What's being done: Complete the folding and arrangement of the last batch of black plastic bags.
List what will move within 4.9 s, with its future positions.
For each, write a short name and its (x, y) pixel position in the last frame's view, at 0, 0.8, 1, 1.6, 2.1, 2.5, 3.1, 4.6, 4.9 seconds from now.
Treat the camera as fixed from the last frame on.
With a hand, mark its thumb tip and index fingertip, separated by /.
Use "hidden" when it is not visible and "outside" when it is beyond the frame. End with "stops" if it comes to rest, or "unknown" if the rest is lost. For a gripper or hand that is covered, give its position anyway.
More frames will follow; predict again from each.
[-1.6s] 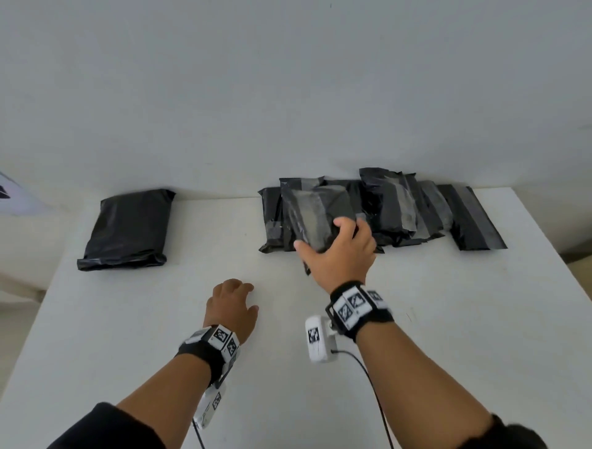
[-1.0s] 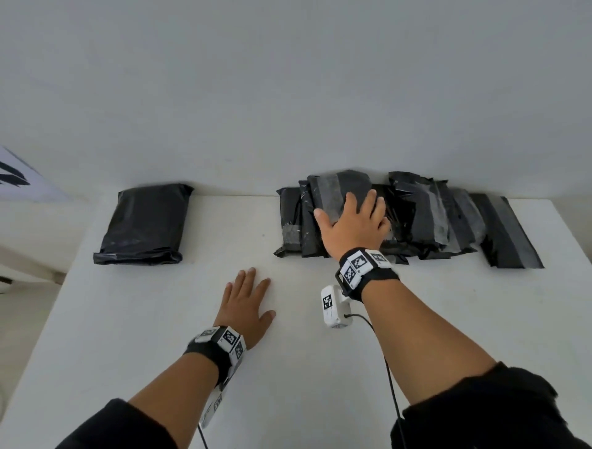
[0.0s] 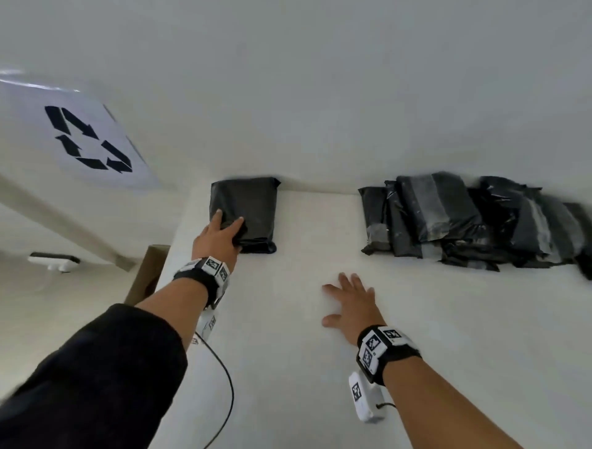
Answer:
black plastic bag with folded flap: (244, 213) (371, 352) (372, 357) (364, 333) (370, 324) (367, 326) (365, 328) (353, 324) (351, 328)
left hand: (237, 246)/(240, 218) (330, 370)/(350, 360) (304, 350)/(323, 328) (270, 292)/(269, 299) (307, 307)/(310, 313) (299, 355)/(306, 354) (324, 338)/(295, 285) (307, 358)/(300, 368) (306, 357)/(299, 346)
right hand: (323, 318)/(324, 283) (363, 342)/(348, 319) (370, 350)/(356, 324) (375, 336)/(384, 304) (369, 345)/(376, 310) (372, 355)/(376, 308) (412, 358)/(401, 332) (409, 363)/(402, 362) (391, 360)/(380, 348)

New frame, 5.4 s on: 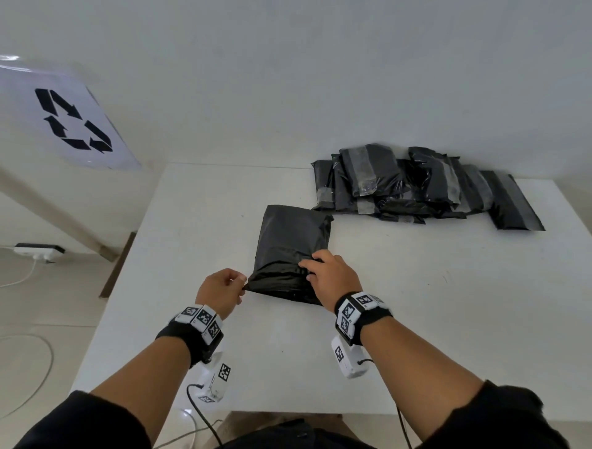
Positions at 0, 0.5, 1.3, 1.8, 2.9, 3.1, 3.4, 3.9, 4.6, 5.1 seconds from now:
left hand: (240, 279)/(242, 283) (270, 273)/(258, 264) (246, 294)/(255, 293) (256, 296)/(260, 290) (248, 288)/(258, 281) (269, 301)/(256, 291) (269, 324)/(269, 293) (261, 290)/(269, 286) (255, 281)/(270, 278) (258, 280)/(272, 284)
right hand: (311, 274)/(301, 263) (309, 272)/(298, 264) (301, 269)/(284, 259) (323, 292)/(328, 273) (323, 295)/(316, 289) (320, 290)/(316, 291) (319, 292)/(315, 290) (321, 280)/(315, 280) (326, 283)/(326, 287) (331, 279)/(328, 285)

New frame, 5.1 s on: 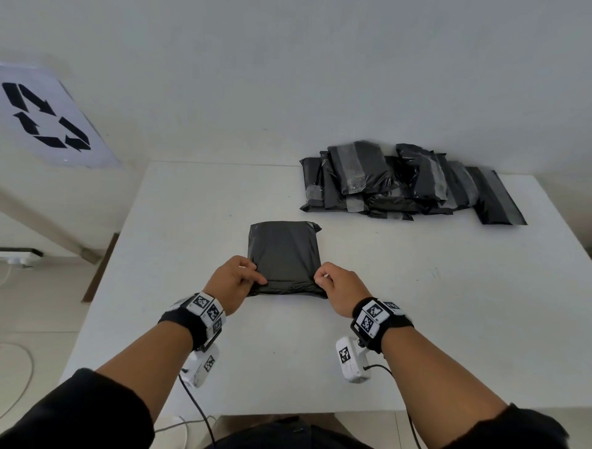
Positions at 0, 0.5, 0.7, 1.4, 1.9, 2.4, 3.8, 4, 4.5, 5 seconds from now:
black plastic bag with folded flap: (284, 257) (286, 256) (301, 260) (398, 273) (409, 271) (409, 272) (339, 246) stops
strip of clear tape: hidden hidden hidden hidden hidden hidden (376, 280) (368, 275) (359, 267) (351, 267)
left hand: (248, 281)/(262, 285) (276, 284)/(267, 284) (287, 289)/(279, 286) (380, 297)/(372, 292) (392, 296)/(381, 291) (393, 295)/(383, 290) (328, 275)/(329, 276) (329, 272)/(329, 272) (349, 257)/(338, 279) (330, 276)/(322, 282)
right hand: (322, 278)/(318, 284) (321, 276)/(322, 282) (352, 271)/(356, 288) (513, 374)/(515, 363) (528, 393)/(526, 379) (513, 377)/(511, 376) (393, 259)/(388, 265) (389, 254)/(386, 261) (380, 250)/(380, 255) (374, 249)/(377, 254)

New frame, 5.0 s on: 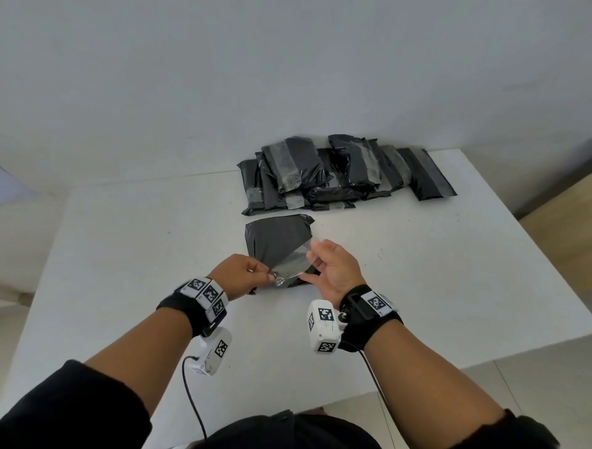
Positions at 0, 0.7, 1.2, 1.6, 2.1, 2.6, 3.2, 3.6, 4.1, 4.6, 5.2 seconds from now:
strip of clear tape: (292, 265) (291, 272) (291, 271) (289, 268) (284, 269) (279, 280) (278, 281) (276, 281) (272, 282) (276, 281) (261, 280)
left hand: (274, 278)/(266, 285) (269, 273)/(254, 274) (267, 272)/(256, 272) (266, 267)/(251, 263) (256, 276)/(251, 275) (243, 276)/(242, 286) (246, 278)/(243, 289) (265, 272)/(245, 281) (263, 275)/(248, 291) (261, 272)/(247, 287) (225, 288)/(224, 286)
right hand: (312, 243)/(316, 248) (320, 265)/(319, 265) (319, 265)/(321, 267) (312, 267)/(323, 254) (314, 268)/(317, 272) (308, 270)/(313, 276) (309, 269)/(316, 277) (289, 270)/(305, 272) (287, 265)/(303, 275) (292, 268)/(305, 284) (242, 284)/(277, 259)

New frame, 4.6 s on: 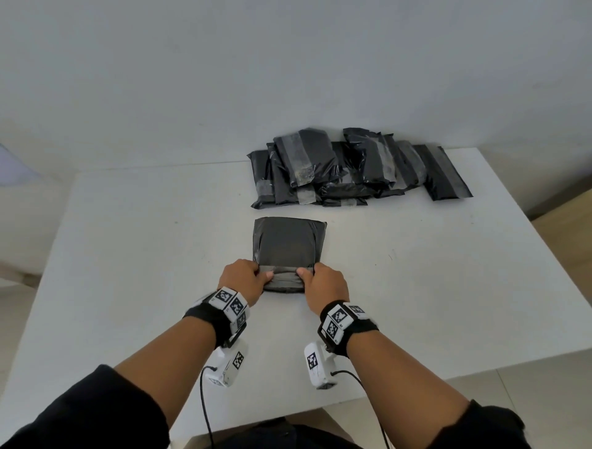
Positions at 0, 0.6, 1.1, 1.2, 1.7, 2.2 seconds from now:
black plastic bag with folded flap: (288, 253) (281, 254) (312, 228) (339, 212) (434, 158) (412, 143)
strip of clear tape: (285, 278) (270, 276) hidden hidden hidden hidden
left hand: (270, 269)/(256, 283) (232, 283)/(231, 280) (248, 268)/(248, 265) (263, 263)/(264, 261) (346, 238)/(345, 233) (349, 239)/(343, 222)
right hand: (301, 266)/(314, 282) (251, 280)/(286, 256) (295, 258)/(323, 237) (318, 239)/(348, 223) (411, 175)/(432, 168) (396, 156)/(403, 150)

